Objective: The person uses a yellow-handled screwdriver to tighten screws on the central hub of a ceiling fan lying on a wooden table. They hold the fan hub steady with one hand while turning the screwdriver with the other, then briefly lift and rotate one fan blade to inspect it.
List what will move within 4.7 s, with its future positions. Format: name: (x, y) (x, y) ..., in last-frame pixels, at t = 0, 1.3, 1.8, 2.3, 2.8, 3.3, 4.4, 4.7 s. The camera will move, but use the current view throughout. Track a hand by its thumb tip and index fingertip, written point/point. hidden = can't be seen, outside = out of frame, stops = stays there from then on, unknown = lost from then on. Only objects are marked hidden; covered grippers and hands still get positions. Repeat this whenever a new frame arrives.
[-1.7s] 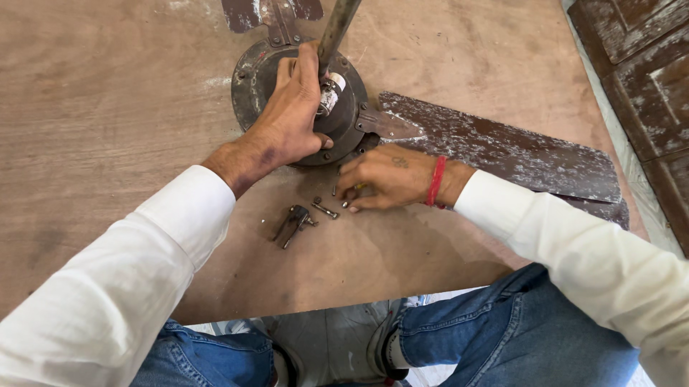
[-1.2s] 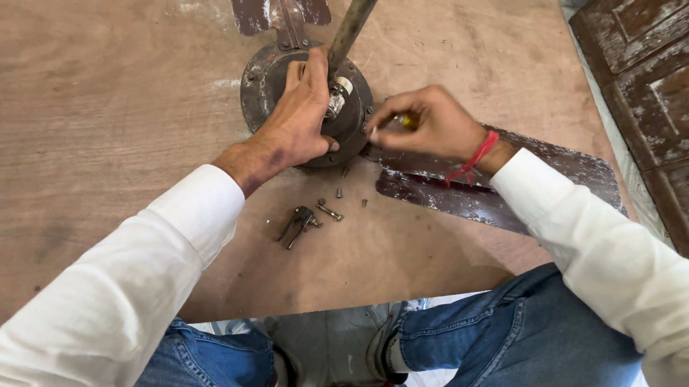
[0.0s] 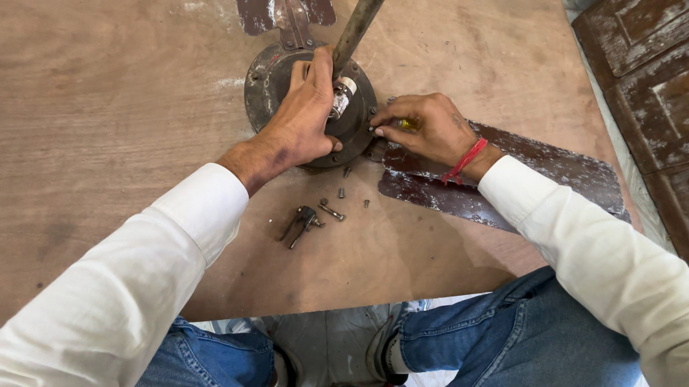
yellow-handled screwdriver: (405, 123) (392, 128) (391, 122) (417, 93) (402, 89) (398, 94) stops
right hand: (378, 134)/(374, 121) (367, 131)/(383, 117) (362, 139)/(388, 123) (413, 82)/(407, 61) (406, 81)/(395, 50) (400, 94)/(398, 69) stops

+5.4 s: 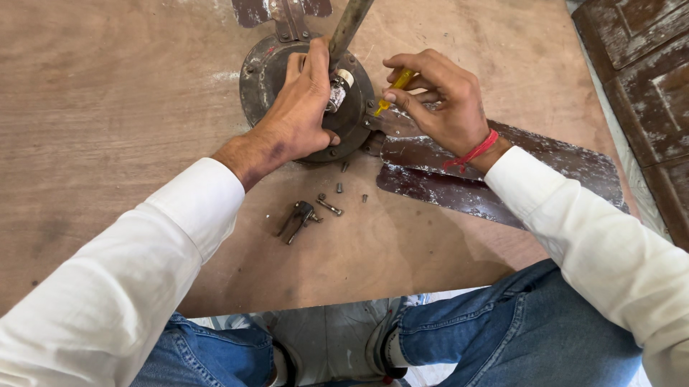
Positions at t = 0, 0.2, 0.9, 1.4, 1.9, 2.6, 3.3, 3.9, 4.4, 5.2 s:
right hand: (387, 92)/(384, 59) (390, 92)/(385, 56) (396, 86)/(388, 56) (394, 88)/(385, 49) (392, 92)/(400, 65) (397, 87)/(404, 67) (396, 87)/(405, 67) (401, 91)/(410, 68) (402, 95)/(414, 76) (398, 92)/(410, 74)

